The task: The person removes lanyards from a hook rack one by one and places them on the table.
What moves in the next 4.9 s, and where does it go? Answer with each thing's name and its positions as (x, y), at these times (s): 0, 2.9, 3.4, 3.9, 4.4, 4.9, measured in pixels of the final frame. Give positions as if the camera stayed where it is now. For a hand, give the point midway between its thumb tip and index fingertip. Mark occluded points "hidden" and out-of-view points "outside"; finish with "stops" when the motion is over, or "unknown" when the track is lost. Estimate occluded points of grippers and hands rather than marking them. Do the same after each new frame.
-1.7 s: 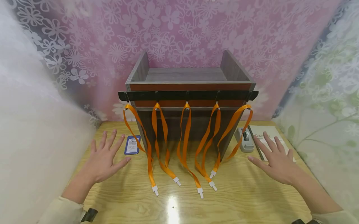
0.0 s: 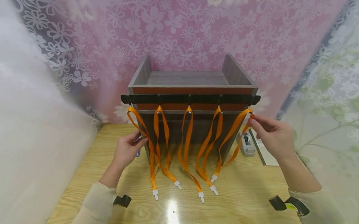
orange lanyard with white clip: (229, 135) hidden hidden (271, 157) (263, 167) (257, 172)

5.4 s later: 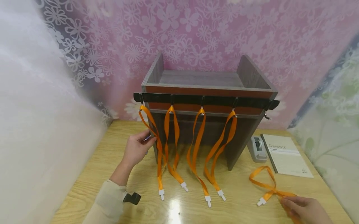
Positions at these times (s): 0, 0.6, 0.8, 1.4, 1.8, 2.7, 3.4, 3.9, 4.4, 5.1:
orange lanyard with white clip: (217, 149) (217, 149) (217, 149) (217, 149) (217, 149) (219, 148) (220, 148) (232, 145) (260, 130) (279, 146)
right hand: (285, 199) (287, 190) (289, 181) (285, 156) (268, 146) (230, 138) (225, 139) (237, 134) (266, 127) (288, 140)

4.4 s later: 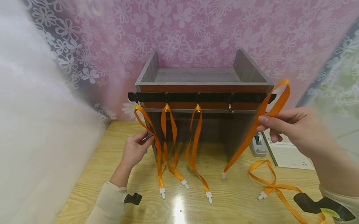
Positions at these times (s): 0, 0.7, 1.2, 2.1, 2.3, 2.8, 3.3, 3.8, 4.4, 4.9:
orange lanyard with white clip: (257, 126) (277, 141) (266, 160) (242, 179) (242, 182) (240, 186) (244, 196) stops
right hand: (263, 122) (286, 134) (275, 158) (254, 188) (252, 194) (248, 197) (252, 190) (253, 174) (251, 154) (236, 148)

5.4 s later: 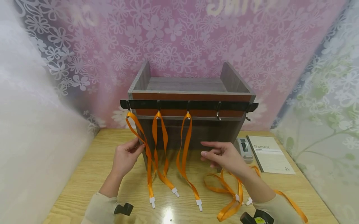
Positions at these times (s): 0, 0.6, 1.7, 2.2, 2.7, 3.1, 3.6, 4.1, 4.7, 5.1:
orange lanyard with white clip: (182, 158) (182, 157) (181, 155) (190, 145) (206, 139) (211, 153) (212, 171) (210, 182) (210, 192) (209, 193)
right hand: (205, 148) (186, 144) (184, 140) (195, 135) (208, 132) (213, 148) (213, 171) (212, 186) (215, 200) (215, 205)

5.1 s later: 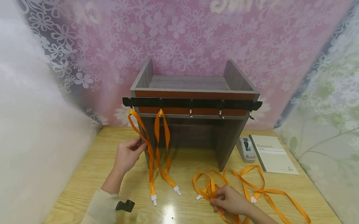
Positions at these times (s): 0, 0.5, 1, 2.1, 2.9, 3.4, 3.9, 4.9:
left hand: (150, 139) (151, 139) (150, 139) (141, 154) (160, 145) (170, 136) (175, 136) (176, 135)
right hand: (217, 204) (216, 201) (215, 192) (232, 142) (235, 147) (233, 147) (234, 147) (235, 139)

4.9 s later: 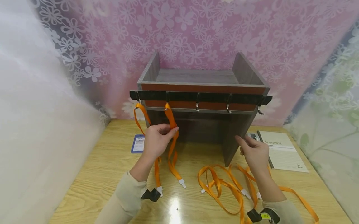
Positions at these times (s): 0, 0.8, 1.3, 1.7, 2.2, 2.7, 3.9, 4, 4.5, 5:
orange lanyard with white clip: (173, 144) (172, 140) (179, 147) (185, 162) (184, 172) (187, 179) (182, 186) stops
left hand: (182, 129) (180, 131) (187, 139) (194, 154) (193, 165) (193, 180) (183, 181) (179, 173) (151, 135) (158, 134)

